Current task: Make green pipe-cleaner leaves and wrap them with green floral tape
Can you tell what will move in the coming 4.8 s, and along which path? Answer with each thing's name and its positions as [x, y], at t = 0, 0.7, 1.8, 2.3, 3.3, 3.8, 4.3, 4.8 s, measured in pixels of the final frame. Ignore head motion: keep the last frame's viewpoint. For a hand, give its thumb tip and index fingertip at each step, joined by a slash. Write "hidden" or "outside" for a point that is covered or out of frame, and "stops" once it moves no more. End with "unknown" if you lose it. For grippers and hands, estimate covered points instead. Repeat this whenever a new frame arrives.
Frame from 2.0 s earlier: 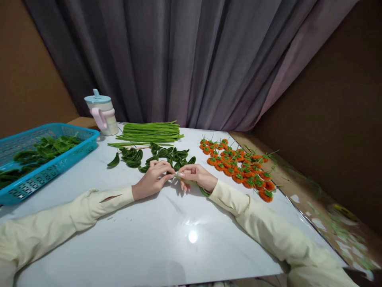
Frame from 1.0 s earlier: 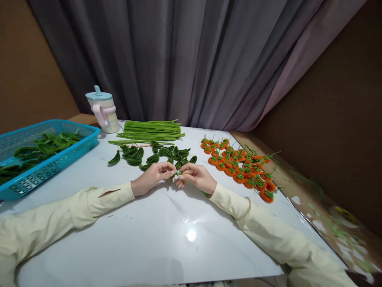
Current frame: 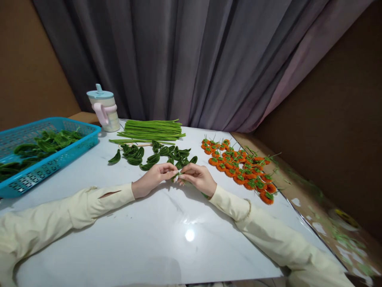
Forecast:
green floral tape roll: [205, 193] [211, 184] hidden [204, 193] [209, 189] [211, 187] hidden hidden
left hand: [180, 172]/[178, 175] [177, 174]/[177, 177] [178, 174]/[178, 175] [179, 174]/[179, 178] [179, 170]/[176, 180] [179, 174]/[177, 178] [172, 174]/[178, 177] [174, 172]/[179, 174]

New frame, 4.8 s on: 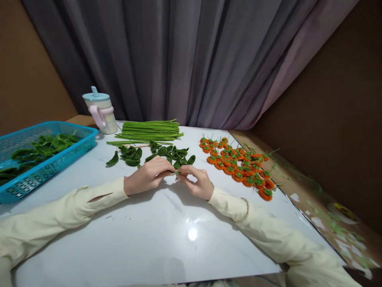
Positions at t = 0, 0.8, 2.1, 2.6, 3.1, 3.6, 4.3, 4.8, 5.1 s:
green pipe-cleaner leaf: hidden hidden hidden [168, 185] [165, 185] [161, 191] [164, 185] [166, 180] [167, 177]
green floral tape roll: hidden [202, 194] [200, 195] [204, 189] [207, 184] [205, 188] [202, 195] stops
left hand: [171, 172]/[177, 174] [171, 172]/[176, 175] [177, 176]/[175, 179] [176, 181]/[172, 182] [175, 177]/[173, 182] [168, 180]/[168, 188] [173, 180]/[182, 183] [169, 174]/[169, 180] [173, 185]/[172, 180]
right hand: [181, 176]/[178, 173] [178, 176]/[180, 173] [179, 181]/[180, 179] [178, 180]/[178, 185] [181, 183]/[175, 183] [177, 184]/[174, 187] [176, 176]/[177, 179] [174, 181]/[173, 183] [175, 181]/[173, 185]

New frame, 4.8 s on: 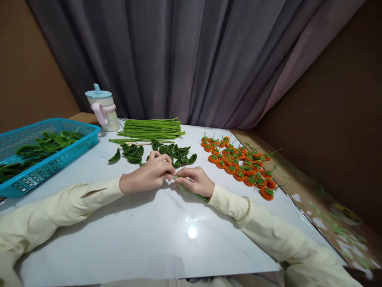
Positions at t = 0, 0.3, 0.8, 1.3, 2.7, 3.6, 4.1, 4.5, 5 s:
green pipe-cleaner leaf: [167, 178] [169, 175] [167, 178] [166, 180] hidden hidden hidden hidden [160, 186]
left hand: [170, 172]/[171, 178] [174, 183]/[173, 178] [169, 168]/[172, 175] [175, 187]/[176, 176] [176, 175]/[174, 178] [174, 175]/[170, 182] [173, 174]/[170, 178] [166, 171]/[169, 180] [175, 173]/[168, 185]

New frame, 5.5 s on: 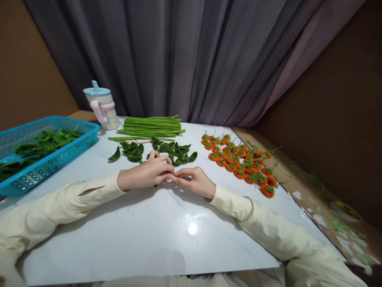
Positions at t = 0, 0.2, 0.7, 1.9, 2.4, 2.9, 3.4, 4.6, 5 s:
green pipe-cleaner leaf: [156, 184] [157, 184] [161, 187] [164, 193] [165, 196] [167, 193] [166, 186] [169, 190] [168, 190]
left hand: [175, 175]/[168, 181] [176, 174]/[168, 184] [179, 182]/[175, 196] [178, 181]/[172, 192] [173, 187]/[168, 194] [169, 187]/[166, 191] [180, 178]/[172, 189] [175, 180]/[170, 188] [178, 180]/[171, 189]
right hand: [174, 179]/[171, 179] [173, 181]/[171, 180] [174, 185]/[175, 189] [177, 184]/[177, 190] [176, 185]/[180, 191] [175, 186]/[180, 193] [178, 182]/[177, 187] stops

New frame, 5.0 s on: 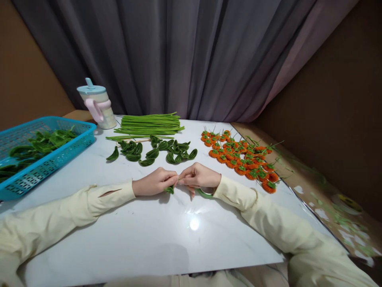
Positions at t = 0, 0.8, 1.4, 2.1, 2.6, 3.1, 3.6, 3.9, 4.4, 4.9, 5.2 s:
green pipe-cleaner leaf: [169, 190] [167, 188] [166, 196] [183, 171] [183, 173] [180, 172] [178, 173] [178, 175] [180, 173] [180, 170] [167, 170]
left hand: [179, 179]/[173, 188] [178, 179]/[170, 189] [183, 187]/[172, 199] [175, 161]/[182, 158] [172, 161]/[176, 164] [176, 162]/[171, 167] [175, 170]/[171, 175] [174, 172]/[177, 167] [176, 172]/[173, 173] [180, 162]/[184, 169] [180, 159]/[177, 170]
right hand: [179, 183]/[176, 187] [180, 179]/[180, 187] [179, 170]/[171, 168] [185, 166]/[181, 172] [184, 165]/[180, 171] [180, 167]/[179, 172] [187, 176]/[179, 177] [185, 176]/[177, 181] [189, 175]/[179, 176] [182, 166]/[177, 168] [178, 172]/[182, 174]

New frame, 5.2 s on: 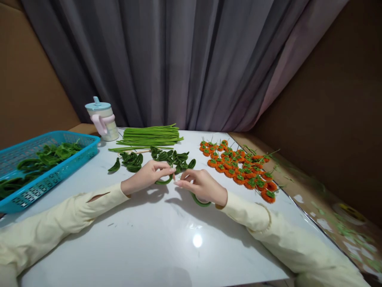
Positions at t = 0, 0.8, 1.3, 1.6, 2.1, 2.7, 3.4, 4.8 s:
green pipe-cleaner leaf: [164, 180] [161, 207] [157, 215] [156, 231] [158, 209] [166, 172] [174, 184] [179, 171]
left hand: [176, 170]/[174, 180] [174, 191]/[163, 200] [169, 199]/[159, 208] [176, 217]/[158, 222] [173, 205]/[162, 207] [175, 169]/[168, 172] [186, 178]/[177, 182] [181, 165]/[174, 168]
right hand: [174, 183]/[178, 184] [180, 192]/[181, 193] [176, 211]/[178, 199] [176, 218]/[177, 217] [182, 203]/[180, 203] [177, 168]/[179, 168] [225, 120]/[232, 124] [316, 155]/[314, 158]

